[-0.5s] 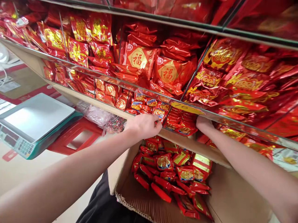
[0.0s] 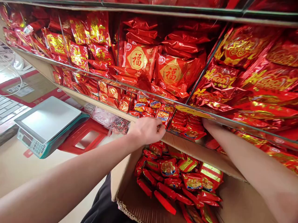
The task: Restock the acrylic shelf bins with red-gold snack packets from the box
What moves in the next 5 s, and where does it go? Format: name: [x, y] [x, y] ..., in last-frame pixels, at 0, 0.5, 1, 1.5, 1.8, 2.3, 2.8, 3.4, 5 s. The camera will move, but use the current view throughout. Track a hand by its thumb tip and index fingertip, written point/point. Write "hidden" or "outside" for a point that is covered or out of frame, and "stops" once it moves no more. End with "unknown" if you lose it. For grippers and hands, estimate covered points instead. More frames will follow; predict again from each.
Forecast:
red-gold snack packet: [209, 180] [209, 180] [209, 180] [206, 167] [205, 163] [209, 169] [212, 193] [230, 220] hidden
left hand: [162, 127]/[157, 131] [160, 126]/[156, 129] [161, 125]/[157, 127] [159, 123]/[156, 127] [160, 123]/[156, 126] [161, 123]/[156, 126] [165, 127]/[169, 119] [238, 217]/[223, 177] [166, 129]/[162, 131]
right hand: [200, 113]/[199, 115] [203, 121]/[203, 121] [206, 211]/[197, 194] [207, 174]/[220, 166] [205, 167]/[216, 162] [216, 174]/[221, 167] [221, 208]/[223, 199] outside/[265, 222] [212, 122]/[206, 119]

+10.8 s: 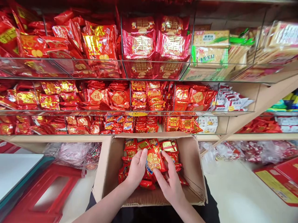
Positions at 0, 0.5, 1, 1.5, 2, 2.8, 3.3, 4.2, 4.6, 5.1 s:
red-gold snack packet: [155, 161] [166, 124] hidden hidden hidden hidden hidden hidden hidden hidden
red-gold snack packet: hidden hidden hidden hidden hidden [154, 153] [160, 157] [162, 164] [162, 126] hidden
left hand: [148, 151]/[152, 156] [134, 128]/[132, 132] [132, 131]/[132, 133] [132, 131]/[132, 134] [132, 131]/[131, 134] [132, 132]/[132, 133] [132, 131]/[132, 131] [154, 160]/[157, 139] [131, 130]/[129, 134] [128, 130]/[127, 134]
right hand: [158, 171]/[162, 154] [171, 132]/[165, 126] [157, 129]/[159, 128] [157, 129]/[159, 127] [156, 128]/[158, 127] [156, 155]/[157, 146] [163, 160]/[163, 156] [169, 165]/[166, 156] [169, 129]/[167, 128] [161, 124]/[160, 123]

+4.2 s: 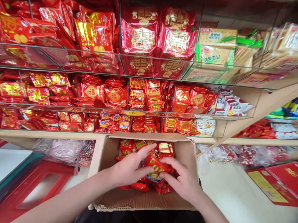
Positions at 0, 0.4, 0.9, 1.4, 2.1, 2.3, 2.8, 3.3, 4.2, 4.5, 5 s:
red-gold snack packet: [157, 169] [159, 128] hidden hidden hidden hidden hidden hidden hidden hidden hidden
red-gold snack packet: hidden hidden hidden hidden hidden hidden hidden hidden [166, 158] [162, 163] [160, 159]
left hand: [149, 165]/[153, 142] [126, 130]/[124, 133] [123, 130]/[123, 134] [123, 129]/[122, 134] [123, 129]/[122, 133] [123, 128]/[122, 133] [122, 128]/[121, 133] [122, 129]/[122, 133] [135, 172]/[144, 168] [159, 168]/[160, 161] [158, 163]/[160, 162]
right hand: [165, 171]/[162, 161] [166, 130]/[164, 129] [158, 125]/[157, 124] [152, 127]/[154, 126] [152, 135]/[154, 134] [149, 135]/[146, 135] [146, 135]/[143, 137] [168, 175]/[162, 163] [172, 169]/[167, 168] [174, 164]/[172, 166] [164, 166]/[164, 159]

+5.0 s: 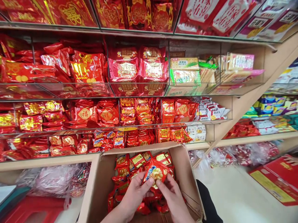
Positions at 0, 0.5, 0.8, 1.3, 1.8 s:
red-gold snack packet: [156, 173] [165, 167] [165, 176] [167, 183] [165, 185]
left hand: [154, 178]/[156, 176] [162, 170]/[163, 170] [164, 172]/[161, 168] [169, 185]/[168, 181] [165, 187]/[166, 180]
right hand: [160, 180]/[160, 173] [167, 180]/[168, 167] [169, 186]/[169, 176] [173, 186]/[172, 183] [168, 191]/[166, 184]

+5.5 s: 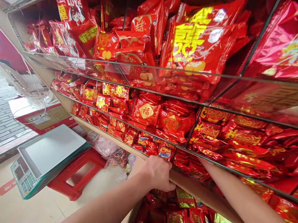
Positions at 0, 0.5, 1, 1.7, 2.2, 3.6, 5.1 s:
left hand: [175, 187]/[167, 173] [175, 187]/[167, 174] [174, 184]/[165, 173] [174, 183]/[169, 173] [176, 184]/[170, 175] outside/[216, 222] [168, 171]/[163, 174]

